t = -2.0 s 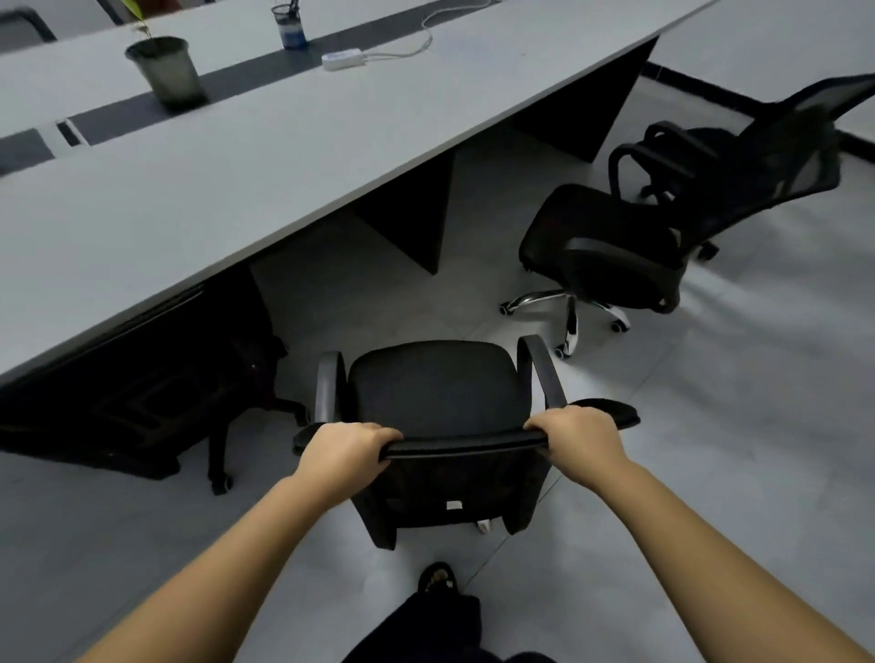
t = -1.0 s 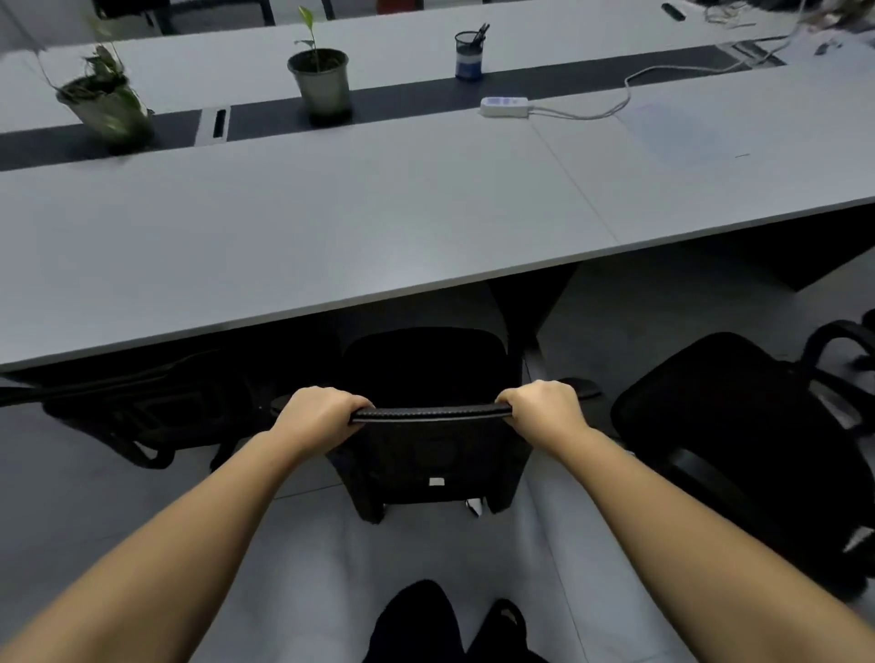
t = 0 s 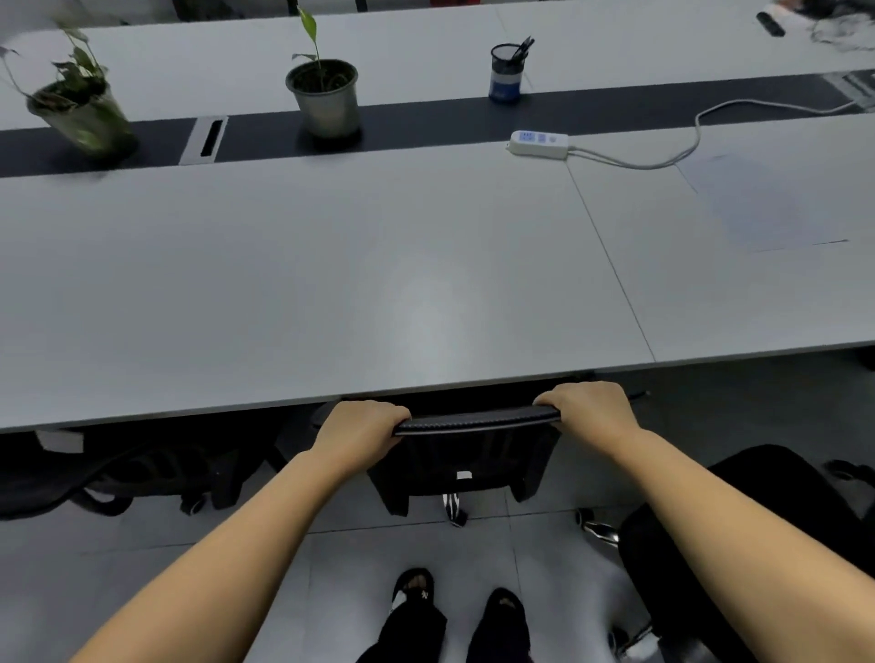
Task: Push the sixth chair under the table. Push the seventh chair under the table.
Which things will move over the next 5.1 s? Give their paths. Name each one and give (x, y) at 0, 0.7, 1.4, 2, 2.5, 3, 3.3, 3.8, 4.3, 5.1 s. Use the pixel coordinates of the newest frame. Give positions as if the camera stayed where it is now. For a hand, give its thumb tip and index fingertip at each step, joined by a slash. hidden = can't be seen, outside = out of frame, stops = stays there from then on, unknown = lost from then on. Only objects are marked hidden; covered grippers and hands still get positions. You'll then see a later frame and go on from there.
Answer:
black mesh office chair with chrome base: (462, 444) (464, 439) (486, 441) stops
black mesh office chair with chrome base: (745, 547) (745, 547) (745, 547) (745, 547) (745, 547) (745, 547) (745, 547) (745, 547) outside outside
left hand: (404, 425)/(400, 427) (419, 436)/(418, 391) (394, 583)/(409, 537) outside outside unknown
right hand: (552, 402)/(532, 404) (539, 429)/(532, 376) outside outside unknown

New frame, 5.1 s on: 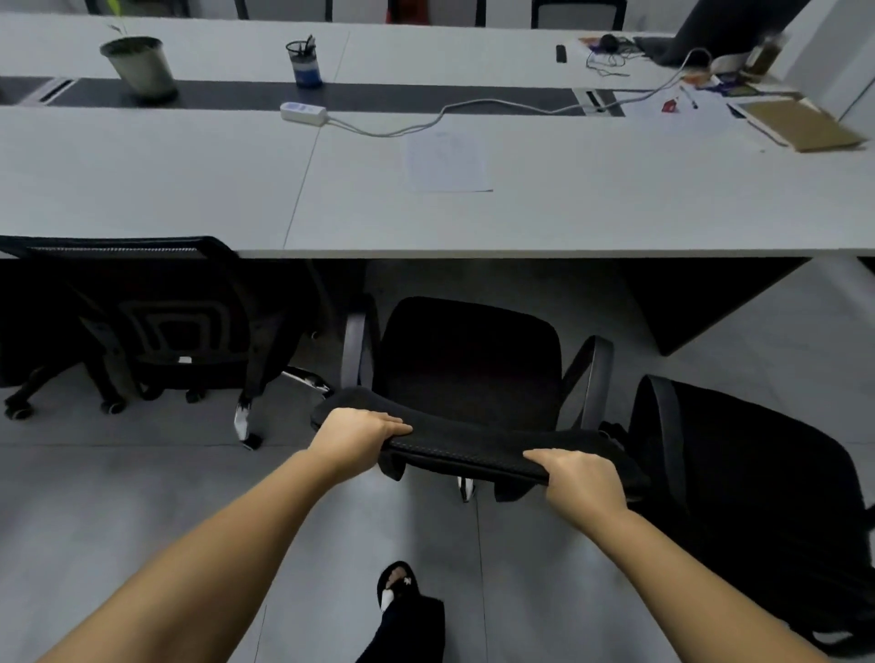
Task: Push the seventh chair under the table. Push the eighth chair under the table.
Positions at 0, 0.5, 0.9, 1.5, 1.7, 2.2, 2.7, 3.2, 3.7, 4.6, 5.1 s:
black mesh office chair with chrome base: (472, 403) (486, 356) (467, 335) (452, 333) (452, 328) (451, 316) stops
left hand: (385, 430)/(418, 415) (421, 326)/(448, 315) (409, 280)/(431, 272) (383, 279)/(407, 269) (392, 273)/(410, 263) (430, 239)/(425, 216) (355, 257)/(355, 230) (378, 318)/(393, 282) (584, 567)/(628, 534) outside outside
right hand: (550, 469)/(522, 441) (565, 351)/(536, 337) (535, 289)/(511, 283) (512, 277)/(489, 268) (517, 276)/(493, 266) (507, 238)/(507, 208) (514, 282)/(523, 248) (519, 407)/(547, 371) outside outside outside

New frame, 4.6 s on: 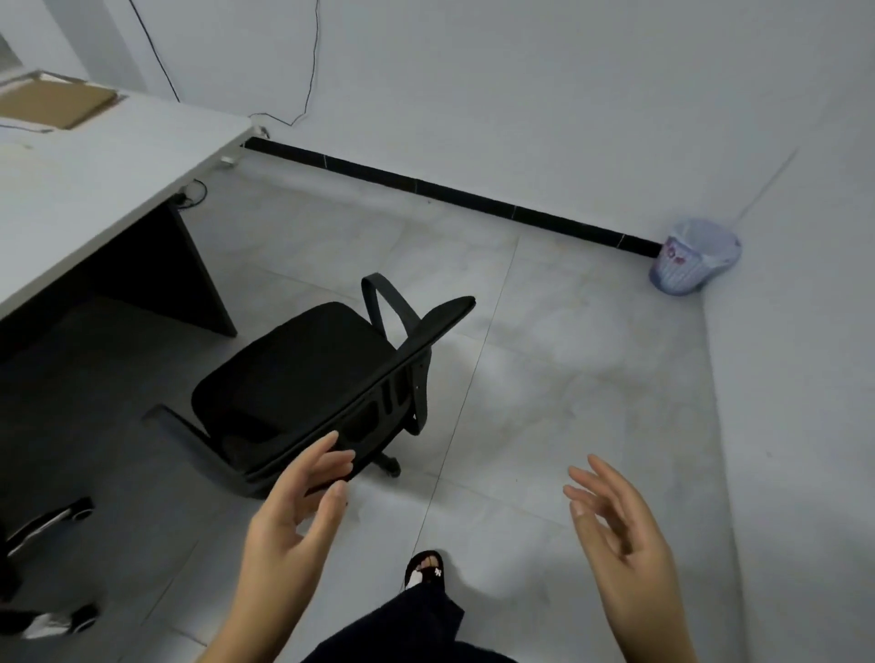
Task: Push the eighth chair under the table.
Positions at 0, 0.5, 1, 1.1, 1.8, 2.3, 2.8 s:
black office chair with black base: (317, 394) (317, 394) (331, 398) (328, 395) (266, 394) (201, 389) (189, 361)
left hand: (340, 490)/(346, 437) (339, 406)/(325, 360) (316, 420)/(312, 398) (321, 418)/(317, 395) (271, 359)/(263, 345) (168, 345)/(161, 326) (135, 294)/(132, 282)
right hand: (570, 510)/(577, 466) (484, 330)/(476, 297) (466, 352)/(435, 340) (464, 336)/(435, 330) (342, 258)/(321, 269) (268, 247)/(246, 257) (247, 222)/(219, 229)

